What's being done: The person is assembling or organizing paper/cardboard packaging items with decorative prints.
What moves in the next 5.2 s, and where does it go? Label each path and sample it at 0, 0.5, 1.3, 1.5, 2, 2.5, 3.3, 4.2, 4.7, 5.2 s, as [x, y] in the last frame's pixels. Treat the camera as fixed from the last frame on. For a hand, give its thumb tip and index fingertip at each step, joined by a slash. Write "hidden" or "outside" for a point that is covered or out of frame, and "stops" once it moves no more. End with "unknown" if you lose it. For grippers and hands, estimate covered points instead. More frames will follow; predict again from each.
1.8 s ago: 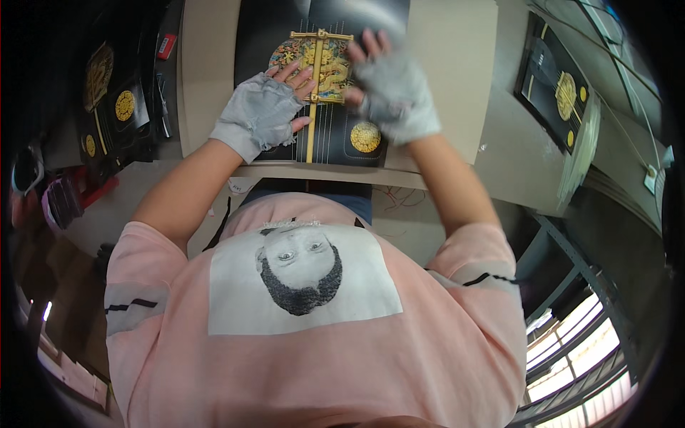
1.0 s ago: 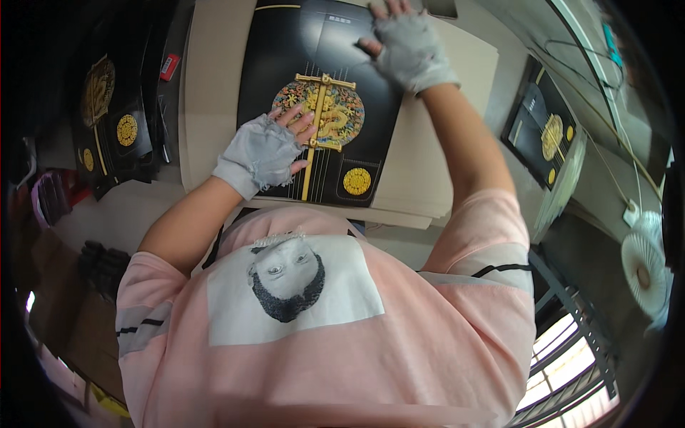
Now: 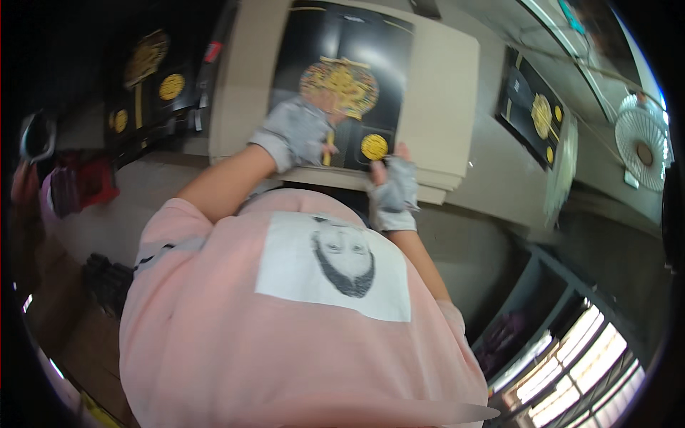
black and gold printed cardboard cover: [339, 88] [321, 38] [166, 46] stops
black and gold printed cardboard cover: [437, 102] [437, 102] [437, 102] [423, 108] [370, 74] [362, 65] [342, 54] [364, 90] [366, 89] [398, 101]
left hand: [330, 148]/[338, 110] [317, 138]/[343, 115] [178, 107]/[179, 80] [238, 104]/[235, 74] [236, 64]/[209, 50] [234, 33]/[202, 37] [216, 12]/[207, 5] [211, 53]/[206, 47] [230, 57]/[235, 48] [350, 85]/[347, 52]
right hand: [374, 165]/[395, 148] [390, 88]/[394, 82] [444, 134]/[459, 136] [445, 129]/[459, 135] [449, 131]/[465, 136] [454, 132]/[461, 139] [451, 119]/[456, 125] [425, 129]/[456, 123] stops

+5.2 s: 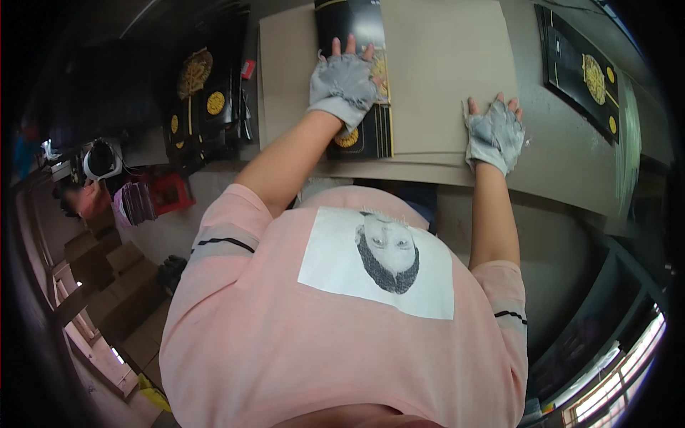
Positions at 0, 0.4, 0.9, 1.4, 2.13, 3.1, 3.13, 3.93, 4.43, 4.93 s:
black and gold printed cardboard cover: [407, 77] [410, 84] [421, 83] [416, 87] [415, 79] [418, 85] [419, 88] [417, 88] [418, 81] [412, 82]
left hand: [380, 75]/[368, 44] [380, 76]/[364, 45] [376, 111]/[372, 74] [363, 155]/[370, 125] [363, 153]/[363, 127] [333, 33]/[310, 13] [339, 26]/[317, 7] [332, 85]/[312, 59] [333, 83]/[294, 66] [303, 65]/[297, 60]
right hand: [472, 102]/[503, 95] [454, 102]/[474, 91] [394, 104]/[401, 99] [383, 97]/[390, 101] [374, 108]/[386, 91] [364, 127]/[372, 93] [365, 128]/[374, 94] [361, 125]/[374, 91] [361, 122]/[373, 88] [498, 114]/[518, 119]

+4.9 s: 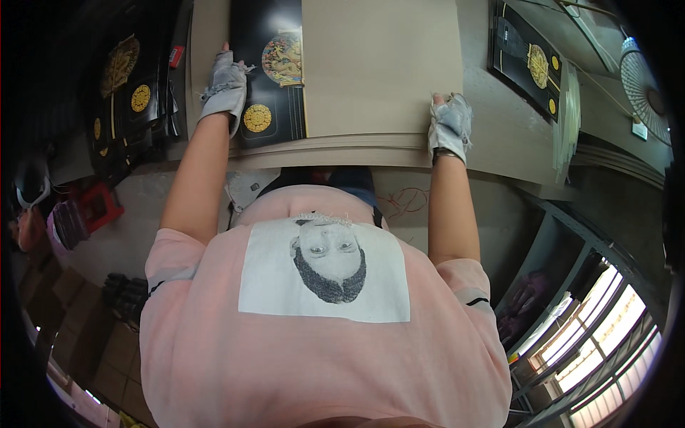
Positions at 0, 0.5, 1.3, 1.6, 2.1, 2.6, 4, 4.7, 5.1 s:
black and gold printed cardboard cover: [340, 62] [344, 67] [307, 70] [312, 64] [314, 69] [311, 72] [307, 66] [306, 70] [305, 76]
left hand: [225, 53]/[218, 47] [259, 71]/[249, 46] [268, 70]/[253, 50] [267, 70]/[251, 49] [281, 38]/[269, 23] [270, 24]/[285, 40] [292, 95]/[289, 64] [296, 109]/[293, 78] [296, 116]/[291, 85]
right hand: [435, 91]/[454, 95] [438, 100]/[455, 90] [317, 97]/[347, 42] [328, 105]/[336, 44] [337, 111]/[335, 55] [340, 111]/[335, 57] [308, 139]/[309, 97] [324, 78]/[328, 41] outside

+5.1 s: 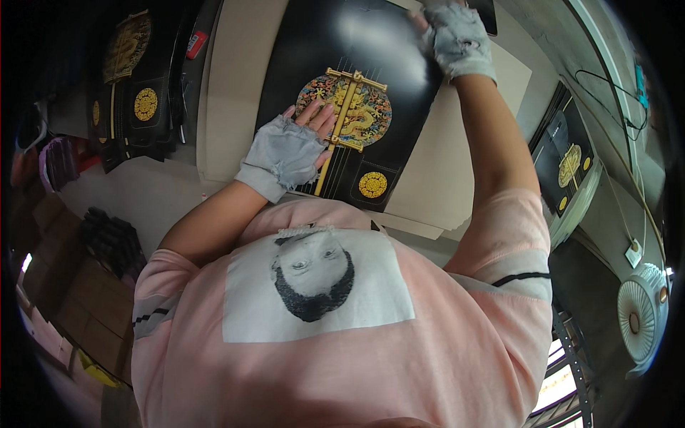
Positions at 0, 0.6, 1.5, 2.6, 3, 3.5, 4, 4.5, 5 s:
black and gold printed cardboard cover: [345, 108] [345, 104] [341, 112] [123, 60] stops
black and gold printed cardboard cover: [439, 160] [439, 160] [439, 160] [439, 160] [364, 83] [382, 106] [362, 81] [368, 89] [396, 117]
left hand: [322, 153]/[327, 116] [320, 145]/[326, 109] [326, 191]/[347, 153] [239, 116]/[217, 81] [239, 93]/[207, 65] [265, 89]/[247, 37] [230, 77]/[219, 47] [222, 48]/[219, 29] [300, 71]/[259, 23]
right hand: [411, 13]/outside [388, 65]/[410, 27] [386, 158]/[394, 148] [444, 146]/[475, 146] [443, 147]/[474, 146] unknown

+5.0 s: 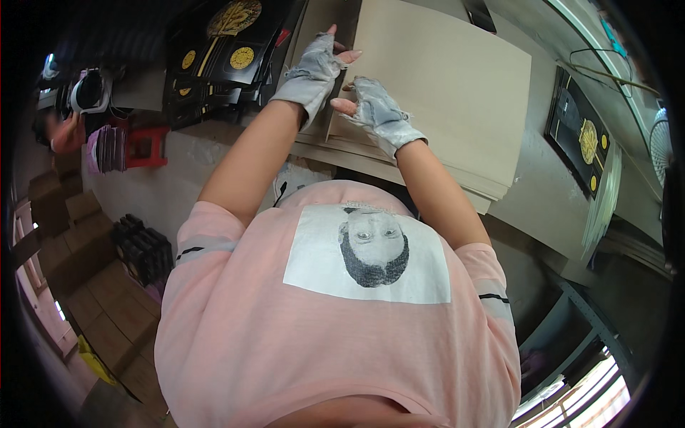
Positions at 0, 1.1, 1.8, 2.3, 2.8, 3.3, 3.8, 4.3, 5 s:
black and gold printed cardboard cover: [433, 91] [435, 89] [431, 88] [443, 87] [448, 86] [447, 84] [438, 87] [431, 89] [446, 93]
left hand: [360, 56]/[329, 26] [361, 59]/[332, 31] [350, 54]/[329, 30] [361, 67]/[346, 34] [365, 68]/[350, 37] [364, 62]/[350, 38] [336, 44]/[351, 47] [330, 41]/[338, 44] [378, 56]/[373, 26]
right hand: [328, 108]/[351, 87] [339, 87]/[353, 85] [348, 84]/[358, 83] [365, 48]/[372, 55] [367, 49]/[369, 45] [365, 45]/[364, 49] [335, 85]/[353, 62] unknown

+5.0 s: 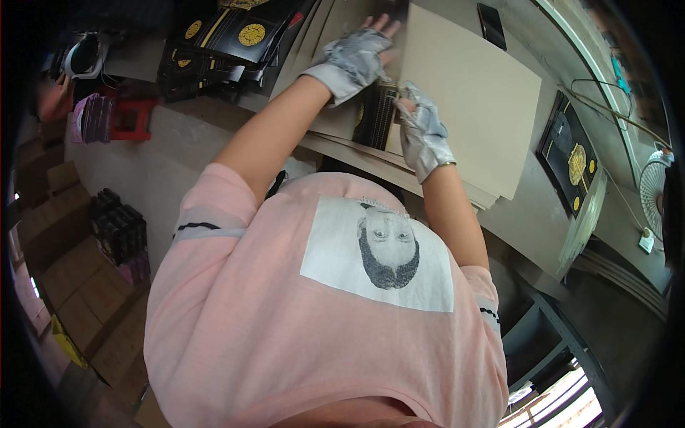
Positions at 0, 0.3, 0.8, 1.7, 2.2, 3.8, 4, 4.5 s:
black and gold printed cardboard cover: [455, 102] [454, 103] [456, 107] [450, 116] [451, 119] [449, 120] [450, 116] [455, 107]
left hand: [393, 55]/[393, 25] [427, 80]/[433, 51] [429, 87]/[433, 58] [396, 132]/[409, 100] [394, 141]/[410, 104] [365, 92]/[357, 66] [341, 83]/[337, 56] [383, 103]/[374, 65]
right hand: [393, 100]/[393, 97] [420, 113]/[423, 108] [418, 118]/[420, 120] [416, 116]/[418, 122] [416, 114]/[417, 119] [409, 120]/[432, 100] [405, 123]/[429, 102] [405, 127]/[430, 108]

